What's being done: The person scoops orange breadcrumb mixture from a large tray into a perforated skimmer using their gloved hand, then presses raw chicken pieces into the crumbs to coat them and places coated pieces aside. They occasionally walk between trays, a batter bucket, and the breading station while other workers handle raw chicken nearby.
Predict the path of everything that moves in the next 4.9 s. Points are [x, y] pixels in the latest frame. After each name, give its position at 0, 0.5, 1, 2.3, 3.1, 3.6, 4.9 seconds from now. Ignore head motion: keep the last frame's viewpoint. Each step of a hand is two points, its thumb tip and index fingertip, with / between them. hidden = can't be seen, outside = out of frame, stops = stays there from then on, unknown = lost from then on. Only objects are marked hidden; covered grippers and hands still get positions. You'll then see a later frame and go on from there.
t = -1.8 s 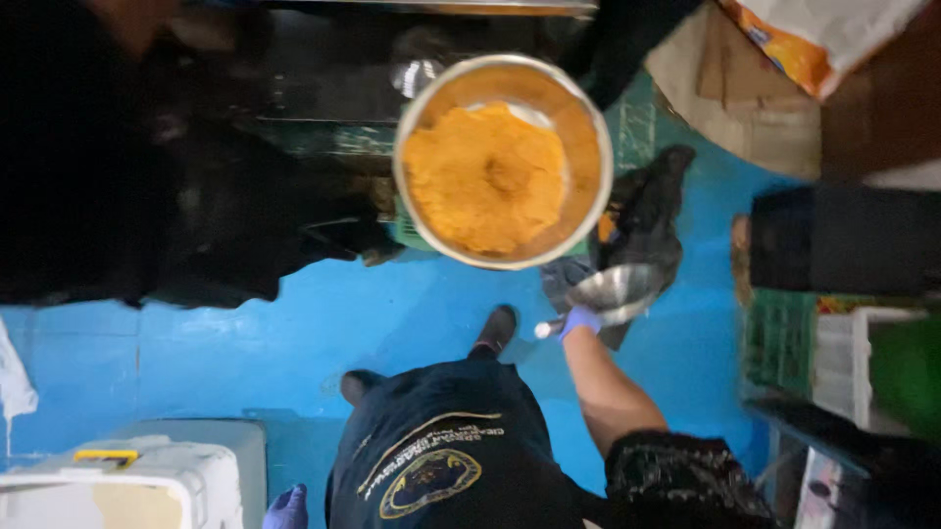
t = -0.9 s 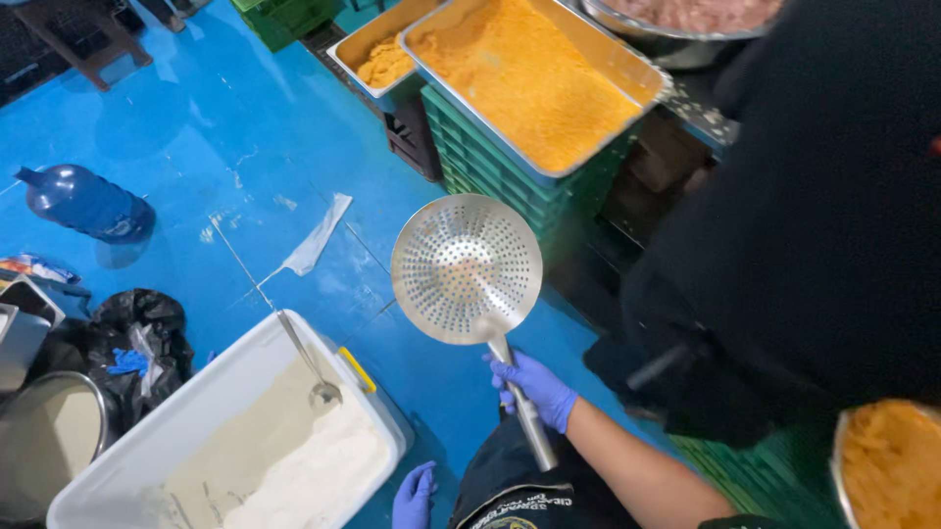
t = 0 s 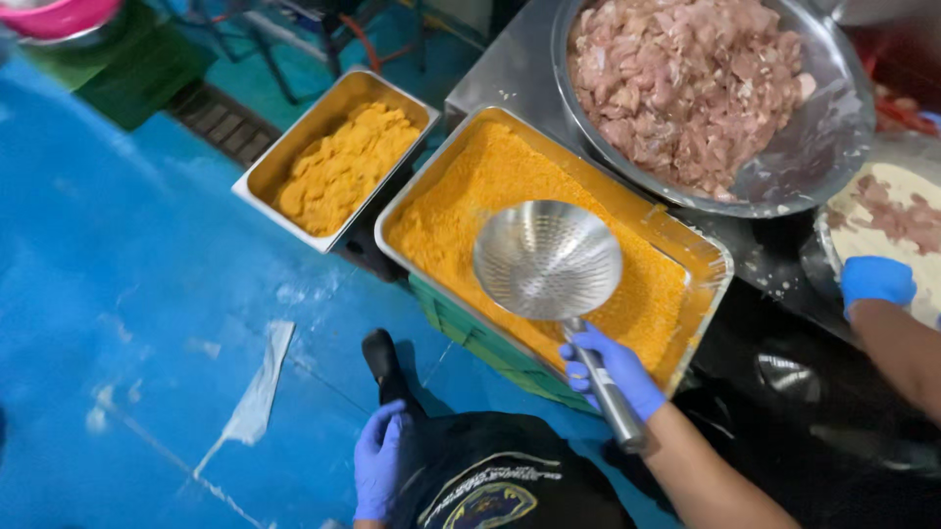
perforated metal skimmer: [553, 272] [589, 262] [575, 249] [536, 236] [528, 229] stops
left hand: [398, 422]/[400, 409] [397, 232]/[398, 204] [430, 236]/[445, 207] [420, 219]/[433, 189] [442, 282]/[460, 267] [433, 289]/[436, 269] [434, 279]/[457, 247]
right hand: [579, 339]/[569, 327] [592, 321]/[587, 328] [541, 299]/[550, 299] [521, 320]/[549, 301] [468, 315]/[488, 294] [454, 289]/[463, 281] [442, 304]/[471, 273]

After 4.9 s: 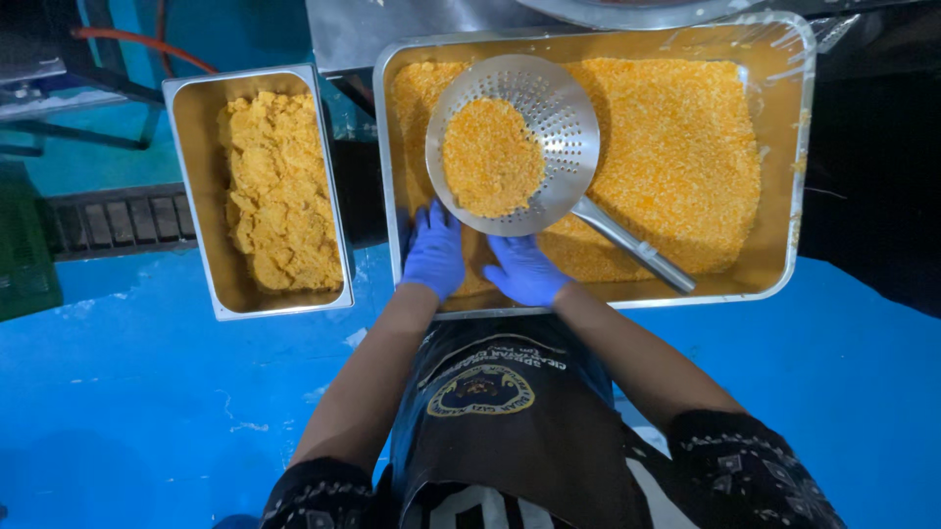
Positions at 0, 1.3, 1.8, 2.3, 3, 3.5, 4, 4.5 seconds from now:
left hand: [459, 255]/[452, 205] [462, 259]/[441, 223] [435, 201]/[430, 170] [467, 264]/[458, 238] [455, 253]/[452, 221] [431, 239]/[433, 223] [394, 278]/[416, 270] [384, 279]/[412, 268]
right hand: [487, 273]/[488, 221] [462, 234]/[438, 236] [507, 180]/[508, 164] [502, 259]/[496, 250] [486, 204]/[458, 209] [482, 261]/[472, 229] [426, 255]/[416, 236] [435, 262]/[420, 261]

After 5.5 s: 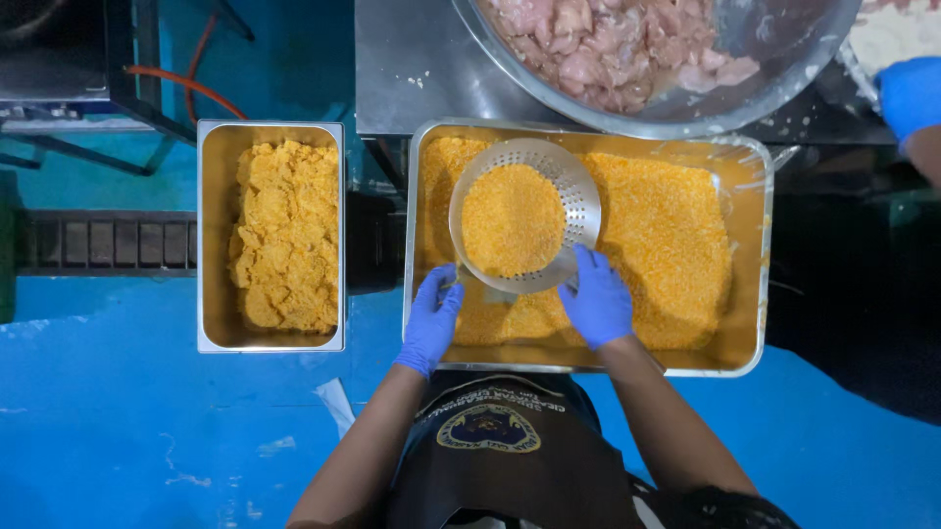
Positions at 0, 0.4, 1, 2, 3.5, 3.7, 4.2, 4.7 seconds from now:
perforated metal skimmer: [531, 222] [541, 230] [539, 279] [532, 282] stops
left hand: [459, 289]/[453, 270] [451, 270]/[449, 258] [456, 284]/[432, 263] [456, 175]/[429, 168] [457, 228]/[442, 215] [455, 207]/[443, 205] [453, 188]/[447, 192] [515, 268]/[499, 244]
right hand: [562, 287]/[578, 246] [586, 309]/[587, 262] [614, 311]/[593, 279] [465, 143]/[443, 147] [493, 165]/[494, 173] [488, 150]/[487, 157] [456, 154]/[446, 161] [516, 225]/[503, 226]

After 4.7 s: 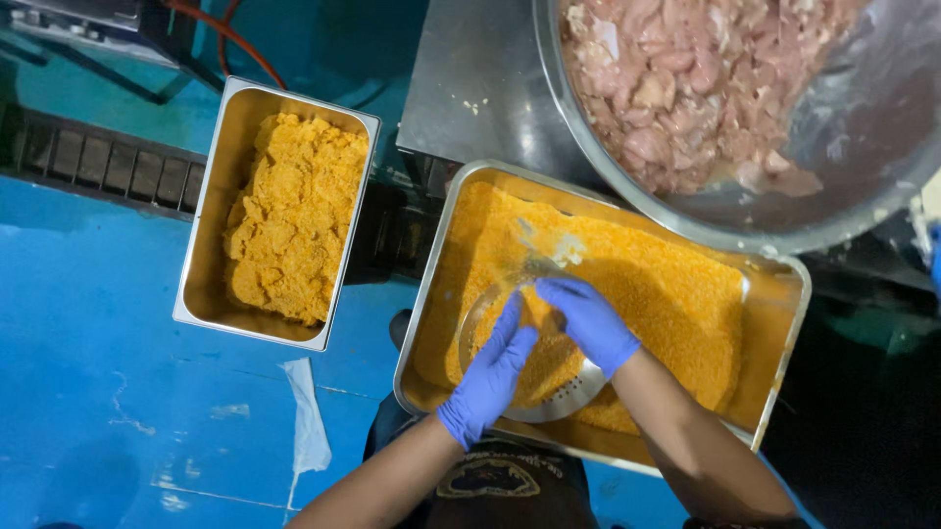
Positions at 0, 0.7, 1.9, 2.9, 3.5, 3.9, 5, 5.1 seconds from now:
perforated metal skimmer: [538, 350] [538, 350] [538, 350] [538, 350] [523, 339] [638, 351] [604, 380] [606, 384]
left hand: [528, 338]/[515, 302] [462, 291]/[458, 277] [501, 315]/[492, 282] [514, 385]/[519, 357] [464, 348]/[436, 316] [462, 342]/[465, 338] [488, 414]/[483, 400] [488, 417]/[482, 404]
right hand: [538, 288]/[523, 281] [484, 232]/[476, 247] [520, 255]/[509, 255] [609, 369]/[628, 346] [558, 396]/[560, 400] [624, 426]/[618, 428] [589, 447]/[567, 436] [587, 450]/[566, 439]

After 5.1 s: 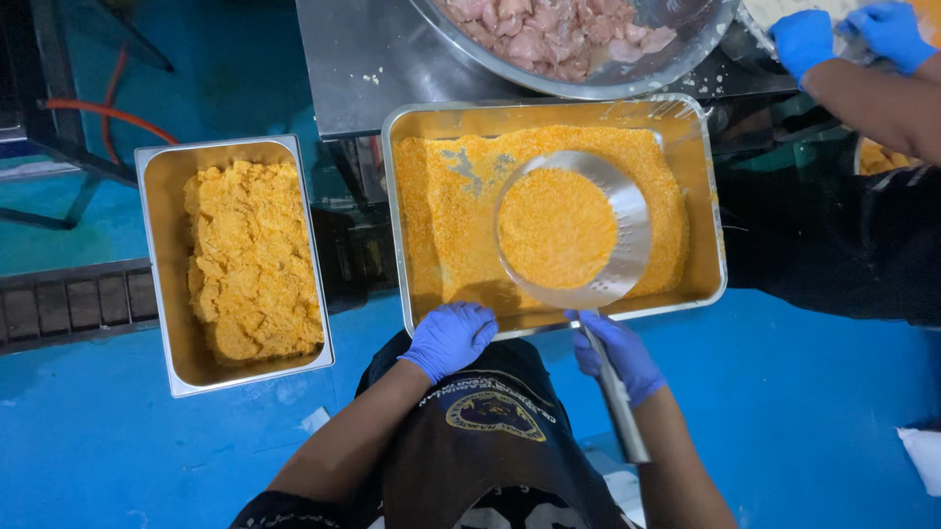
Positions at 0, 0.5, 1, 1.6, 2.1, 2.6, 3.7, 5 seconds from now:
perforated metal skimmer: [573, 242] [563, 248] [574, 244] [601, 234] [563, 231] [582, 224] [561, 253] [583, 253]
left hand: [494, 328]/[484, 322] [495, 327]/[484, 325] [478, 260]/[463, 231] [472, 197]/[455, 195] [575, 236]/[559, 198] [481, 279]/[478, 262] [496, 336]/[491, 330] [495, 341]/[486, 334]
right hand: [588, 316]/[568, 319] [583, 321]/[562, 326] [589, 321]/[571, 325] [611, 314]/[589, 315] [584, 300]/[564, 304] [595, 297]/[574, 301] [574, 330]/[559, 336] [578, 338]/[570, 346]

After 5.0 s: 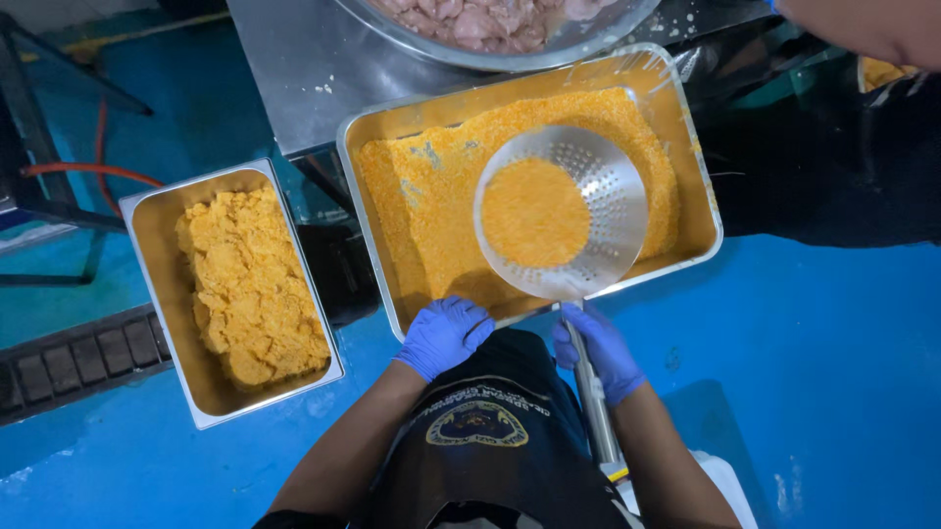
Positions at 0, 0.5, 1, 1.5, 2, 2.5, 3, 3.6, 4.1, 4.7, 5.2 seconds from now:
perforated metal skimmer: [562, 225] [547, 215] [524, 194] [502, 184] [497, 175] [487, 176] [501, 176] [470, 178] [499, 199] [499, 222] [510, 232]
left hand: [490, 327]/[481, 321] [489, 322]/[482, 310] [489, 320]/[480, 315] [489, 321]/[479, 316] [485, 321]/[476, 317] [484, 320]/[474, 318] [485, 321]/[475, 319] [484, 319]/[475, 316] [482, 321]/[473, 319] [478, 323]/[473, 320] [413, 311]/[414, 305]
right hand: [572, 312]/[566, 321] [561, 299]/[555, 305] [541, 270]/[538, 278] [522, 255]/[520, 262] [519, 247]/[519, 255] [516, 245]/[517, 257] [525, 247]/[528, 260] [503, 245]/[506, 256] [523, 272]/[519, 279] [529, 291]/[526, 296] [538, 304]/[530, 306]

